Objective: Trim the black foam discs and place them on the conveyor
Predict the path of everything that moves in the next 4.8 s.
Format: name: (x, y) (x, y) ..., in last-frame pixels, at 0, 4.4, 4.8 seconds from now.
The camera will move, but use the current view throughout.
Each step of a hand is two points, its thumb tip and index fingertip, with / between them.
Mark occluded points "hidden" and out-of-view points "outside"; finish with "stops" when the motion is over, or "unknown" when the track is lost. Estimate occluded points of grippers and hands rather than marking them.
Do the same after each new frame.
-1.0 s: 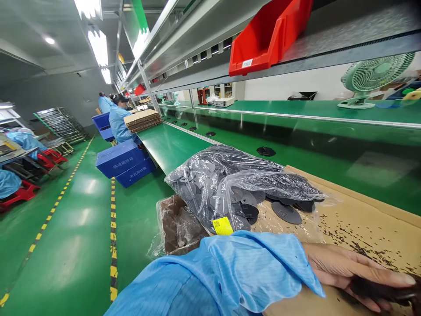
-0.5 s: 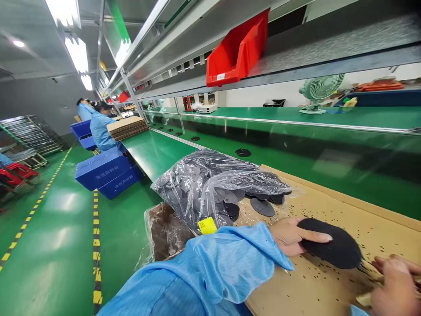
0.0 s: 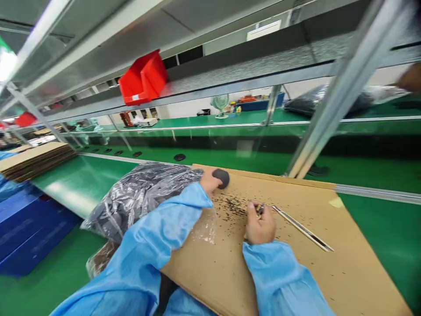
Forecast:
black foam disc piece: hidden (393, 155) (234, 184)

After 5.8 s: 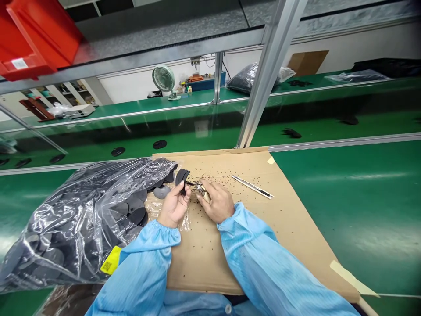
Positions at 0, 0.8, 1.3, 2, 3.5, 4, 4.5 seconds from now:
cream-handled cutting pliers: (201, 190) (201, 190) (202, 189) (197, 198) (222, 185) (131, 217) (183, 179)
black foam disc piece: (182, 179) (185, 179) (184, 178) (183, 190) (184, 178) hidden hidden
right hand: (198, 194)/(199, 179) (204, 194)/(199, 182) (203, 194)/(199, 183) (199, 204)/(193, 192) (211, 182)/(210, 180) (143, 216)/(134, 216) (173, 183)/(170, 179)

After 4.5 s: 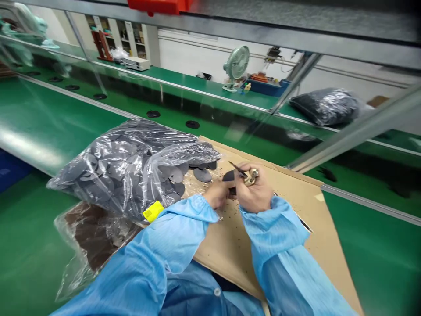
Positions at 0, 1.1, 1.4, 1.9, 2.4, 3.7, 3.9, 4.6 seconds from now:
cream-handled cutting pliers: (250, 176) (260, 201) (265, 198) (271, 200) (260, 202) (261, 202) (267, 200) (265, 199)
right hand: (235, 174)/(235, 169) (252, 194)/(250, 189) (253, 194)/(253, 188) (255, 195)/(256, 193) (252, 196)/(249, 190) (256, 196)/(250, 191) (257, 194)/(252, 187) (256, 194)/(254, 188)

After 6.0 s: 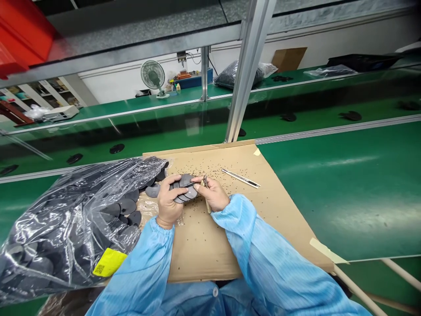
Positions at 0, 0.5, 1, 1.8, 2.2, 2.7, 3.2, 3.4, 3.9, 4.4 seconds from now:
cream-handled cutting pliers: (206, 189) (207, 184) (204, 190) (210, 184) (207, 182) (217, 179) (212, 178) (212, 175) (203, 184) (201, 187)
black foam disc piece: (185, 188) (183, 185) (181, 189) (173, 171) (160, 135) (161, 145) stops
black foam disc piece: (241, 133) (241, 133) (241, 133) (241, 133) (241, 133) (239, 129) (236, 125) (232, 128) (180, 184) (181, 188)
left hand: (187, 191)/(188, 190) (185, 185)/(184, 181) (184, 184)/(186, 188) (180, 171)/(173, 164) (176, 140)/(170, 131) unknown
right hand: (194, 186)/(191, 182) (196, 183)/(191, 181) (193, 188)/(188, 185) (199, 179)/(207, 170) (199, 177)/(206, 171) (208, 175)/(215, 173) (207, 173)/(212, 170) (208, 169)/(209, 167) (194, 181)/(194, 172) (193, 190)/(193, 179)

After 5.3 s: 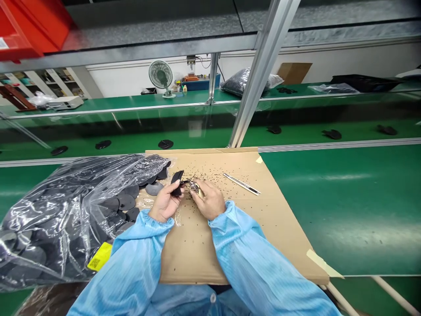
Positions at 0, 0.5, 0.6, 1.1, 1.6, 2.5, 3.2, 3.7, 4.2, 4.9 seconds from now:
cream-handled cutting pliers: (195, 187) (195, 187) (196, 187) (200, 186) (196, 190) (188, 197) (209, 186) (154, 183) (175, 167) (205, 182)
black foam disc piece: (177, 182) (177, 181) (177, 181) (175, 180) (178, 183) (180, 191) (179, 179) hidden hidden (187, 183)
right hand: (193, 190)/(191, 181) (199, 193)/(192, 182) (199, 193)/(192, 182) (199, 188)/(195, 179) (194, 194)/(189, 184) (193, 201)/(188, 193) (205, 179)/(199, 182) (159, 186)/(159, 180) (166, 171)/(167, 166) (195, 182)/(198, 182)

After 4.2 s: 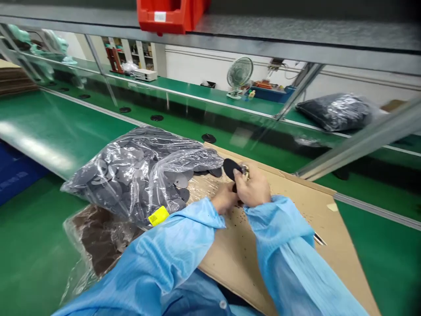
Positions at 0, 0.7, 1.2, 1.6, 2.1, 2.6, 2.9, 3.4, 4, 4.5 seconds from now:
cream-handled cutting pliers: (245, 173) (269, 203) (271, 203) (272, 202) (265, 207) (267, 208) (279, 205) (280, 204) (278, 202) (275, 202)
black foam disc piece: hidden (240, 192) (239, 193) (240, 194) (238, 192) (240, 192) (234, 186) (248, 146) (249, 153) (249, 153)
clear plastic bag of foam discs: (139, 173) (139, 173) (139, 173) (139, 173) (139, 173) (139, 173) (139, 173) (139, 173) (156, 163) hidden
right hand: (235, 172)/(235, 169) (259, 198)/(259, 198) (257, 199)/(258, 195) (257, 198)/(259, 197) (258, 201)/(255, 197) (260, 202)/(257, 198) (268, 199)/(268, 195) (273, 198)/(272, 196) (269, 194)/(266, 192) (264, 195)/(266, 192)

